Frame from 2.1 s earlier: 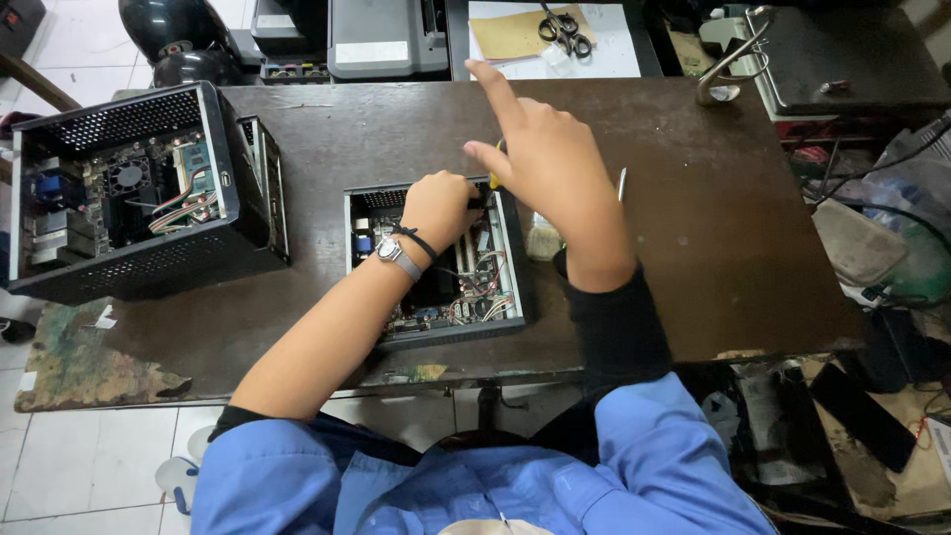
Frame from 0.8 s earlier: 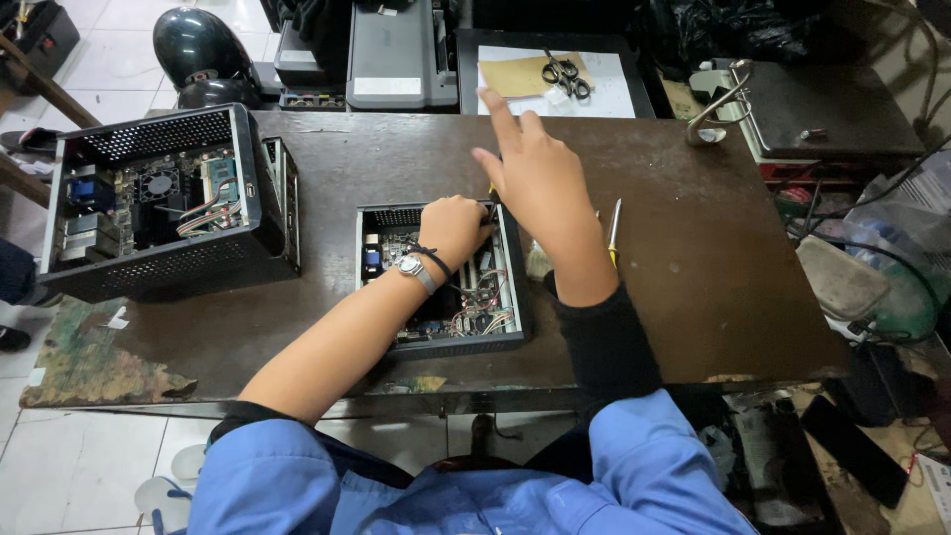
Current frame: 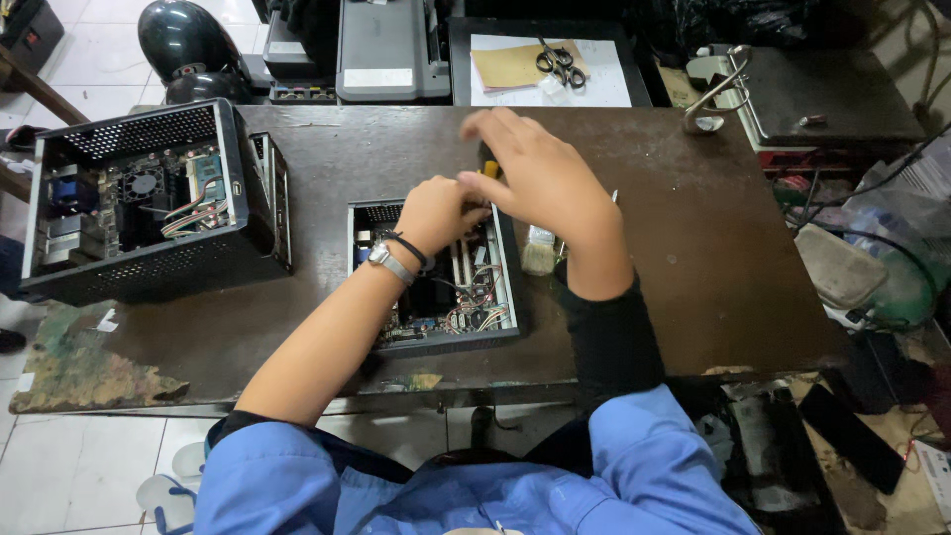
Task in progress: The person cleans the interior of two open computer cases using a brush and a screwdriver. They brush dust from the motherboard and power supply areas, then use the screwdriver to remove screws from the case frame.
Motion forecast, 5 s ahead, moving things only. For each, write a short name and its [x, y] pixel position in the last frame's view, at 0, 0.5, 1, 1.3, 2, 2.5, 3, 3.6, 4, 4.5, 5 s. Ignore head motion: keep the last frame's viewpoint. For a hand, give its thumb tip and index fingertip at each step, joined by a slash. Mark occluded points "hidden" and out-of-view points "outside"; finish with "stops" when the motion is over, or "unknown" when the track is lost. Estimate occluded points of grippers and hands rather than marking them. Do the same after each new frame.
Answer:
large yellow and black screwdriver: [489, 166] [499, 155] [499, 176] [510, 173] [533, 169] hidden hidden hidden hidden hidden [391, 165]
tiny silver screw: hidden hidden hidden hidden hidden [433, 198] [394, 190] [438, 181] [463, 176] [494, 169] [494, 169]
left hand: [482, 213]/[477, 208] [481, 211]/[482, 206] [472, 229]/[475, 221] [469, 219]/[469, 226] [472, 222]/[471, 227] [430, 202]/[434, 200] [405, 197]/[406, 194] [386, 190]/[388, 186] [383, 188]/[387, 185] [382, 188]/[379, 182] [381, 211]/[375, 214]
right hand: [472, 178]/[471, 133] [490, 156]/[488, 136] [490, 141]/[484, 83] [507, 131]/[502, 71] [538, 120]/[532, 63] [444, 177]/[443, 173] [403, 191]/[415, 186] [532, 171]/[538, 168] [538, 173]/[542, 170] [539, 105]/[550, 92] [409, 159]/[401, 145]

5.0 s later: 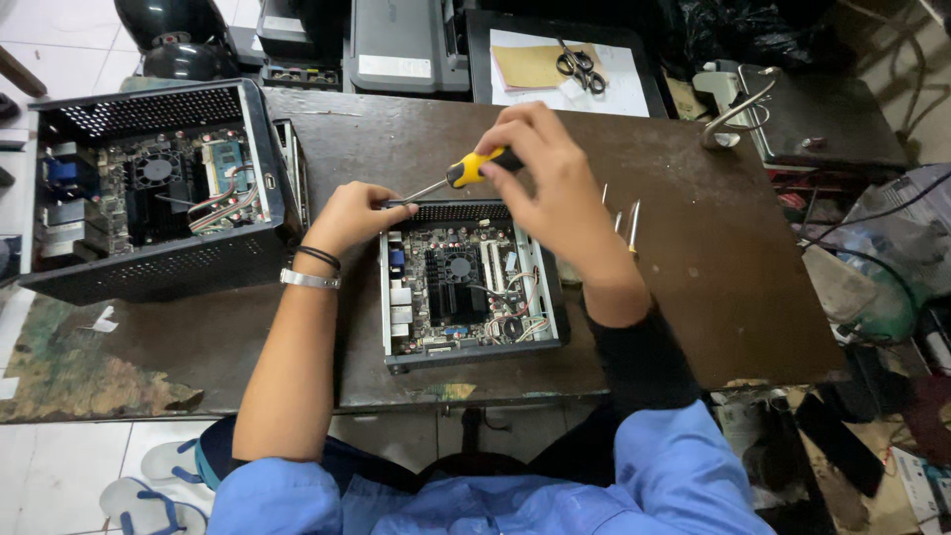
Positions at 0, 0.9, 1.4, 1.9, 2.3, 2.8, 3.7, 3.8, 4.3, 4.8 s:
large yellow and black screwdriver: [470, 169] [432, 184] [428, 186] [425, 150] [420, 177] [438, 175] [429, 167] [435, 162] [424, 167] [421, 166]
left hand: [414, 210]/[403, 213] [377, 167]/[398, 155] [387, 173]/[406, 159] [429, 197]/[421, 183] [434, 201]/[423, 181] [440, 202]/[426, 182] [435, 197]/[426, 172] [438, 199]/[419, 179] stops
right hand: [489, 164]/[485, 149] [435, 169]/[433, 166] [431, 170]/[423, 159] [406, 156]/[395, 106] [418, 174]/[404, 156] [428, 174]/[414, 120] [422, 168]/[407, 87] [402, 170]/[411, 95] [408, 173]/[421, 128] [415, 167]/[420, 116]

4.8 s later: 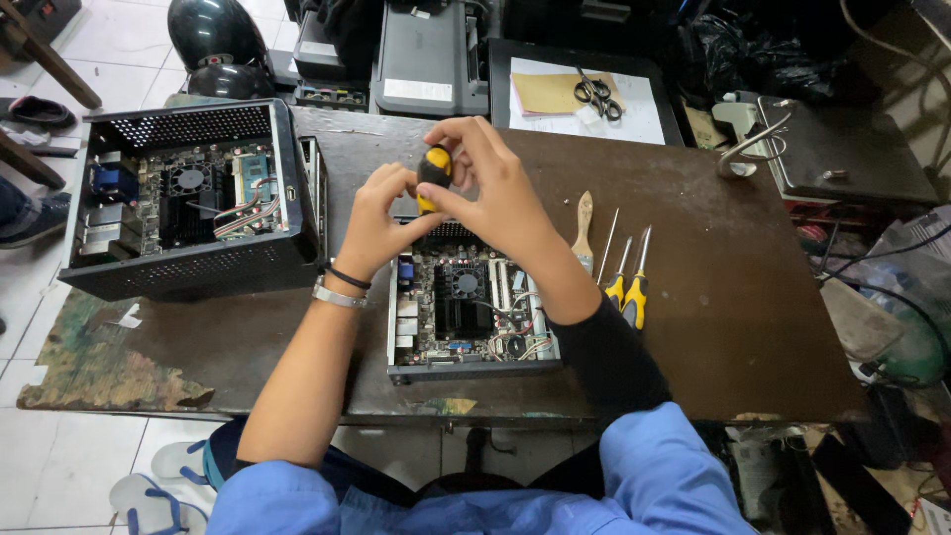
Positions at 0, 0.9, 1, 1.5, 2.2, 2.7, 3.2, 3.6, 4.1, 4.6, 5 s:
large yellow and black screwdriver: [431, 183] [430, 192] [437, 190] [433, 187] [436, 187] [539, 148] [596, 155] [610, 162] [625, 163] [616, 167] [609, 171]
left hand: [446, 214]/[428, 193] [445, 219]/[439, 197] [441, 215]/[438, 201] [438, 215]/[432, 200] [452, 224]/[440, 198] [437, 229]/[426, 222] [407, 239]/[407, 242] [410, 237]/[414, 246] [409, 249]/[407, 250] [410, 245]/[411, 251] [407, 244]/[415, 254]
right hand: [425, 184]/[431, 136] [428, 190]/[407, 154] [435, 189]/[410, 147] [433, 195]/[407, 140] [439, 193]/[420, 134] [565, 136]/[573, 78] [640, 138]/[661, 76] [650, 143]/[670, 81] [659, 144]/[676, 84] [641, 149]/[651, 90] [632, 152]/[635, 97]

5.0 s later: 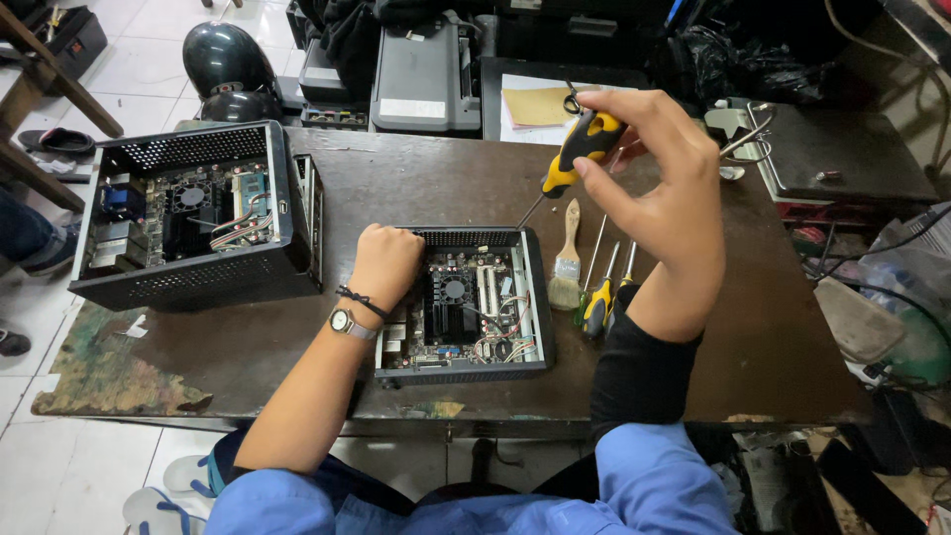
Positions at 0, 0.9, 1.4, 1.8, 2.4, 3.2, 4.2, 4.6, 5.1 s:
large yellow and black screwdriver: [563, 174] [559, 174] [583, 140] [470, 198] [467, 201] [636, 222] [617, 132] [576, 207] [558, 243]
tiny silver screw: hidden hidden hidden [424, 202] [427, 209] [556, 207] [546, 208] stops
left hand: [402, 255]/[410, 264] [409, 255]/[415, 262] [424, 243]/[422, 241] [425, 209]/[424, 203] [427, 214]/[429, 208] [401, 195]/[419, 199] [417, 205]/[425, 209] [427, 243]/[427, 219] [427, 242]/[420, 231]
right hand: [585, 156]/[580, 105] [578, 160]/[569, 110] [548, 142]/[539, 125] [435, 203]/[424, 195] [432, 211]/[435, 204] [559, 197]/[561, 198] [607, 140]/[603, 101] [581, 179]/[626, 95] [563, 230]/[572, 197]

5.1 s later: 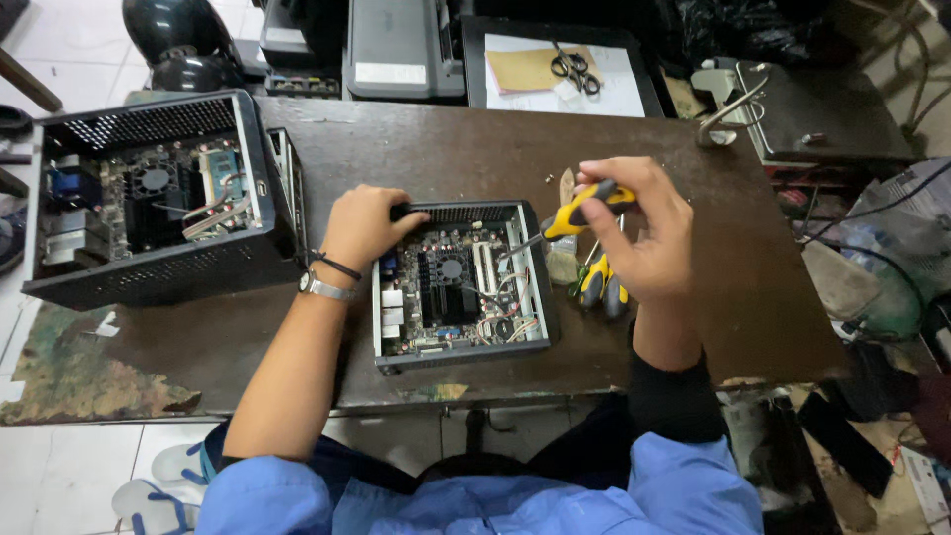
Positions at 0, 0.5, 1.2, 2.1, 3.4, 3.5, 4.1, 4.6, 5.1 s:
large yellow and black screwdriver: [569, 220] [598, 286] [621, 369] [532, 392] [447, 359] [432, 374] hidden hidden [360, 336]
small open computer case: [459, 284] [453, 278] [456, 278] [458, 272] [451, 278] [452, 278] [453, 268] stops
left hand: [418, 220]/[409, 208] [392, 206]/[391, 197] [399, 199]/[386, 210] [407, 198]/[396, 205] [400, 199]/[387, 208] [401, 199]/[387, 208] [399, 203]/[383, 212] [395, 203]/[394, 194] [384, 343]/[382, 321]
right hand: [574, 206]/[584, 170] [630, 296]/[613, 270] [667, 408]/[654, 409] [562, 427]/[589, 452] [466, 385]/[456, 383] [444, 395]/[436, 394] [331, 307]/[380, 298] [306, 316]/[327, 299] [355, 347]/[340, 339]

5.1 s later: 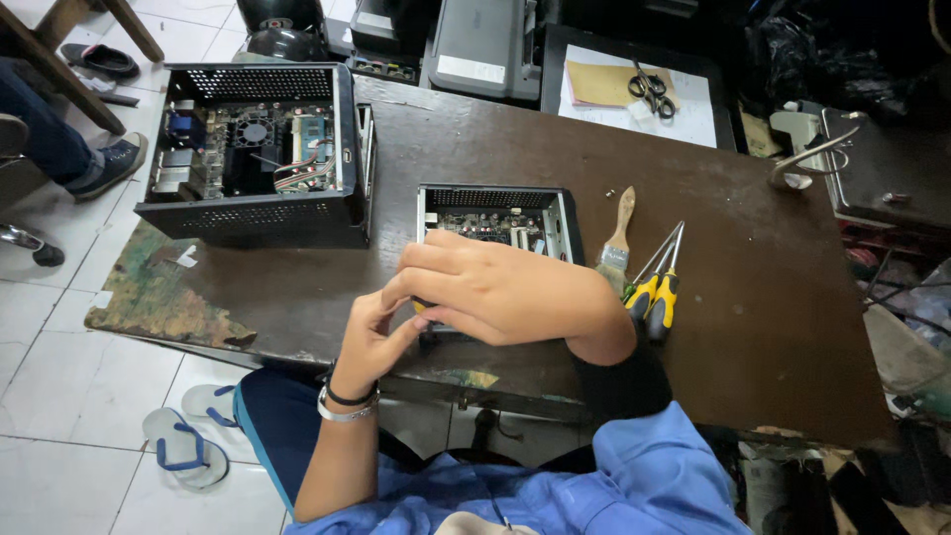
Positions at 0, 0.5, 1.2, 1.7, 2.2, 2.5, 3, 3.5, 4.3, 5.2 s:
large yellow and black screwdriver: [421, 305] [436, 290] [450, 310] [462, 324] [441, 317] [445, 299] [449, 272] hidden hidden hidden
left hand: [426, 321]/[428, 300] [455, 323]/[405, 260] [455, 321]/[421, 275] [455, 326]/[420, 279] [451, 325]/[410, 273] [440, 317]/[439, 313] [432, 323]/[422, 272] [428, 304]/[423, 263] [426, 309]/[422, 268] [441, 314]/[434, 300]
right hand: [416, 313]/[402, 304] [424, 299]/[444, 272] [422, 321]/[438, 295] [466, 315]/[449, 309] [440, 296]/[362, 284] [426, 295]/[356, 274] [452, 286]/[407, 252] [444, 257]/[415, 271] [434, 227]/[417, 249] [423, 275]/[343, 240]

